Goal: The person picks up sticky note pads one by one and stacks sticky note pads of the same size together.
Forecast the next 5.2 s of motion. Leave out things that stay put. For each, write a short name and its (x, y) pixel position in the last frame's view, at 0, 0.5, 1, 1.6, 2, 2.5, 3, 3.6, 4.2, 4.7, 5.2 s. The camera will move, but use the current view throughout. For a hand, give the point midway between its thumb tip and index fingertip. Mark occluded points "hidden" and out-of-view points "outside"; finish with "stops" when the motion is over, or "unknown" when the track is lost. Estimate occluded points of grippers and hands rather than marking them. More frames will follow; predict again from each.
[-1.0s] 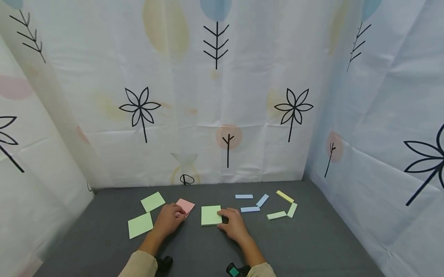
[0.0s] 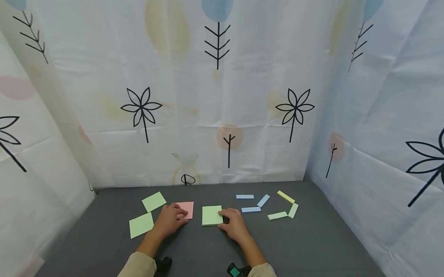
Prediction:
pink square sticky note pad: (185, 210) (185, 210) (185, 210) (186, 211) (186, 210) (186, 211) (187, 211) (185, 211) (189, 211) (198, 215) (204, 214)
left hand: (186, 218) (182, 216) (184, 216) (184, 215) (183, 215) (183, 216) (183, 214) (179, 208) (180, 210) (189, 213) (194, 209)

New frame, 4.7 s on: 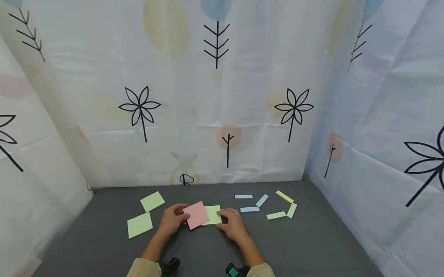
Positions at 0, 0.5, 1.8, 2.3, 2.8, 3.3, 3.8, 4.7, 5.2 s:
pink square sticky note pad: (196, 215) (203, 214) (211, 214) stops
light green square sticky note pad: (153, 202) (153, 202) (153, 202) (153, 202) (153, 202) (153, 202) (153, 201) (167, 203) (175, 207)
left hand: (188, 213) (193, 209) (202, 213) (199, 212) (191, 212) (179, 208) (161, 210) (175, 215) (183, 222)

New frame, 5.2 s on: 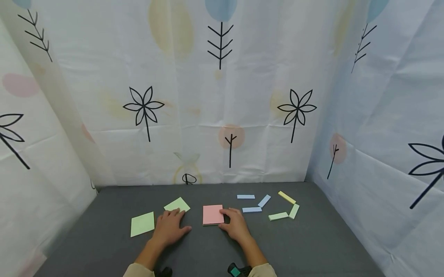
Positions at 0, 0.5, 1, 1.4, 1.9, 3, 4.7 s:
left hand: (185, 221) (183, 221) (177, 219) (177, 219) (176, 218) (172, 217) (168, 209)

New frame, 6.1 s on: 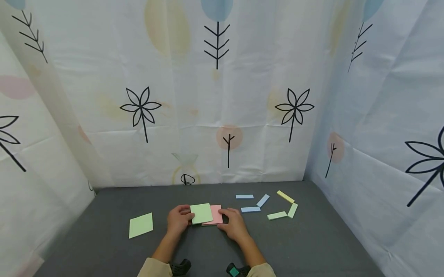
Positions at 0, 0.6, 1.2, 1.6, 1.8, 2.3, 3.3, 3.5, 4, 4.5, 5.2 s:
light green square sticky note pad: (201, 213) (208, 214) (211, 214) stops
left hand: (190, 212) (198, 213) (203, 214) (203, 215) (203, 216) (203, 216) (202, 217) (201, 217) (193, 218) (180, 222) (156, 226)

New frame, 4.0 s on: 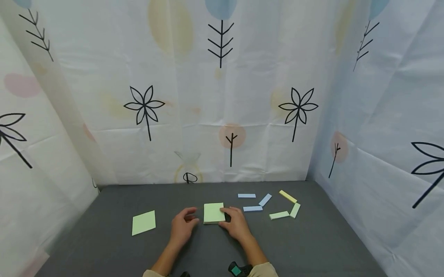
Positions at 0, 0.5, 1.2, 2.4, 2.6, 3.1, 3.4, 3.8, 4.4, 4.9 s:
light green square sticky note pad: (144, 223) (144, 223) (147, 222) (150, 221) (156, 218) (170, 214) (173, 213) stops
left hand: (196, 216) (182, 221) (158, 224) (148, 228) (154, 225) (167, 221) (171, 220) stops

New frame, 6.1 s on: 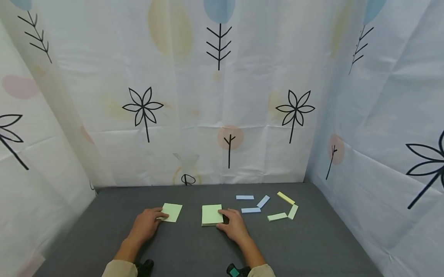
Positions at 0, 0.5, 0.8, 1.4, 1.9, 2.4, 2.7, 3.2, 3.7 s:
left hand: (163, 221) (173, 217) (174, 218) (170, 217) (171, 217) (170, 217) (166, 217) (164, 218) (162, 216)

